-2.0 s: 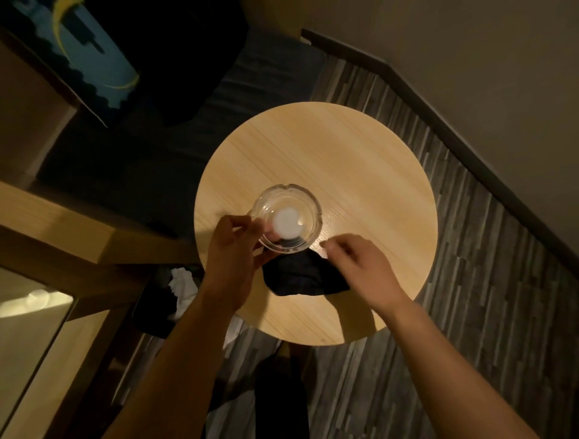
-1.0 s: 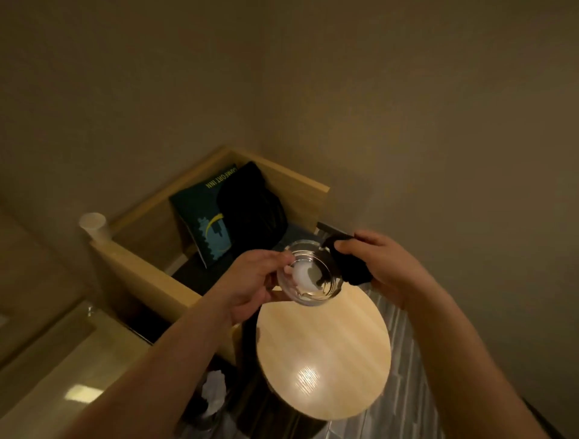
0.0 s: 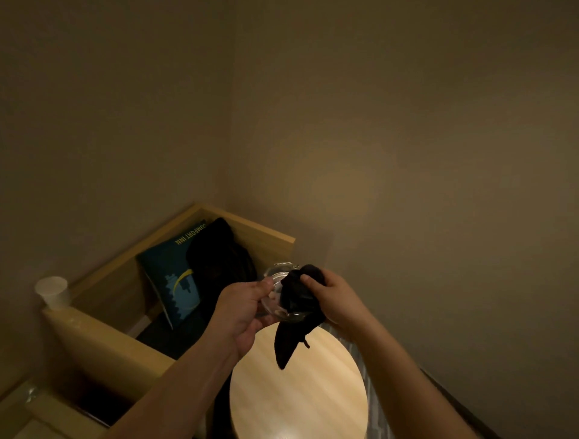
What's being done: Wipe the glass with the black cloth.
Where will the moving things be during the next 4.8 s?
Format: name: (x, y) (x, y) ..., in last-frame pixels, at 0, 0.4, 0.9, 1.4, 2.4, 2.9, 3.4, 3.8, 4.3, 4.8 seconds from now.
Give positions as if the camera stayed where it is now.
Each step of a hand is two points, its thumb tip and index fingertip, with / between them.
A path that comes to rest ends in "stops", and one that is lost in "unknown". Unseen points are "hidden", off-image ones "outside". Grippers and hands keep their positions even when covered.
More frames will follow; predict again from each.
clear glass ashtray: (286, 292) (285, 309) (283, 298) (283, 297) (287, 306) (288, 300) (290, 304) (301, 324) (300, 327) (295, 332)
black cloth: (299, 306) (298, 313) (296, 306) (293, 309) (304, 311) (305, 314) (297, 324) (305, 299) (302, 320) (298, 322)
left hand: (271, 283)/(281, 285) (276, 273)/(291, 286) (264, 278)/(275, 283) (265, 273)/(277, 282) (283, 275)/(295, 292) (281, 275)/(295, 288) (270, 281)/(286, 294) (284, 287)/(301, 291) (283, 290)/(305, 301) (274, 301)/(295, 308)
right hand: (302, 275)/(297, 275) (297, 284)/(291, 280) (302, 283)/(302, 281) (299, 286)/(301, 283) (303, 288)/(303, 284) (307, 291)/(308, 286) (303, 303)/(305, 300) (297, 307)/(305, 281) (289, 322)/(300, 312) (280, 315)/(306, 277)

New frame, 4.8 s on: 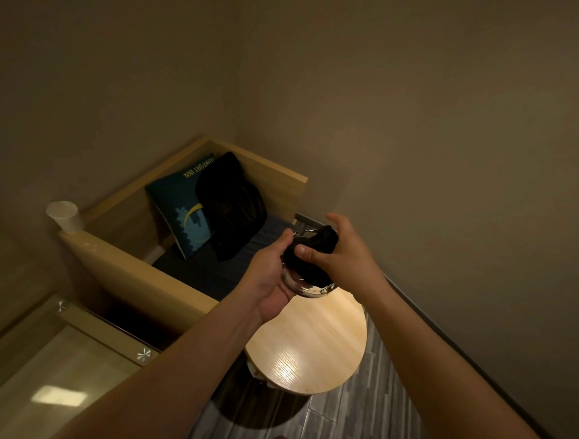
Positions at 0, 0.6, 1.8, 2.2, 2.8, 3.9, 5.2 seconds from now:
clear glass ashtray: (308, 266) (308, 267) (290, 264) (289, 260) (289, 268) (294, 276) (236, 322)
black cloth: (312, 256) (311, 259) (307, 262) (299, 259) (296, 264) (358, 264) (274, 337)
left hand: (288, 234)/(309, 242) (294, 232)/(313, 245) (289, 229)/(304, 242) (284, 228)/(304, 241) (284, 235)/(299, 248) (277, 253)/(292, 268) (206, 311)/(231, 312)
right hand: (295, 247)/(324, 211) (290, 264)/(316, 239) (295, 278)/(302, 240) (287, 238)/(296, 235) (276, 264)/(297, 237) (370, 254)/(364, 250) (269, 303)/(258, 314)

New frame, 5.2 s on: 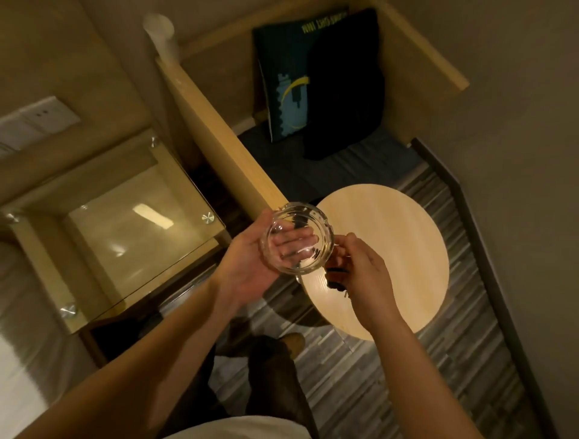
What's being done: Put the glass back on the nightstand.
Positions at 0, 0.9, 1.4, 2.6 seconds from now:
clear glass ashtray: (298, 238) (31, 163) outside outside
left hand: (268, 211)/(297, 223) outside/(23, 175) outside outside
right hand: (347, 236)/(328, 242) (80, 145)/(94, 143) outside (15, 197)/(16, 205)

